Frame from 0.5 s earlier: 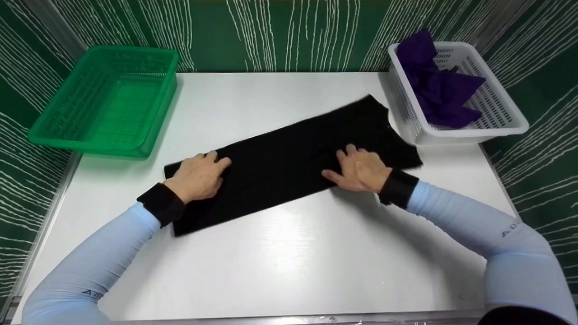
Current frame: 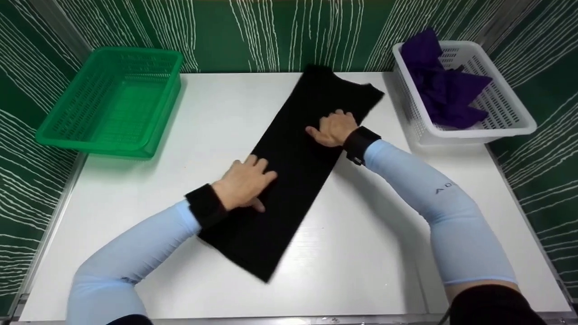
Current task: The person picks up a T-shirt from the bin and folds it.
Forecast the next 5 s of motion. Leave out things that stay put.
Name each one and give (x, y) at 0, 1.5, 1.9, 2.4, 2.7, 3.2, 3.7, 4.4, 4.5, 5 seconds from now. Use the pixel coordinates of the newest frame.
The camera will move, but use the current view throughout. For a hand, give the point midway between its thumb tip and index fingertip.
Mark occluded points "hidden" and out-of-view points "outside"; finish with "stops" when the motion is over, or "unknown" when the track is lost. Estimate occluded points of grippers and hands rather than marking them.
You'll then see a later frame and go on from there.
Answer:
black T-shirt: (294, 167) (301, 173) (303, 173) (302, 170) (302, 168) (302, 139) (300, 128) stops
left hand: (281, 191) (290, 267) (290, 268) (294, 255) (294, 245) (297, 150) (290, 117) (313, 151) (312, 156) (312, 148)
right hand: (328, 126) (335, 231) (342, 268) (340, 257) (338, 251) (340, 160) (334, 123) (339, 120) (339, 120) (305, 142)

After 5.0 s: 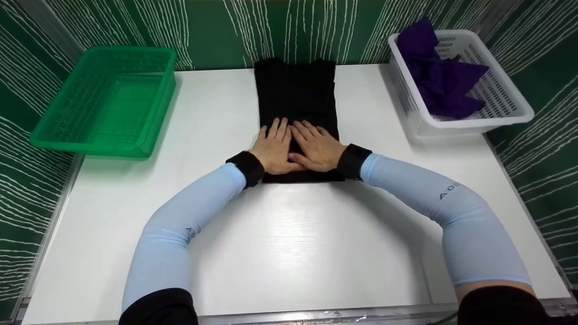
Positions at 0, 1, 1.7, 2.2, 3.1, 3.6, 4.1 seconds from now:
black T-shirt: (297, 120) (297, 120) (298, 122) (303, 136) (308, 147) (304, 126) hidden
left hand: (309, 143) (282, 166) (289, 167) (290, 189) (288, 141) (289, 83) unknown
right hand: (303, 137) (359, 152) (348, 173) (357, 189) (369, 149) (353, 86) unknown

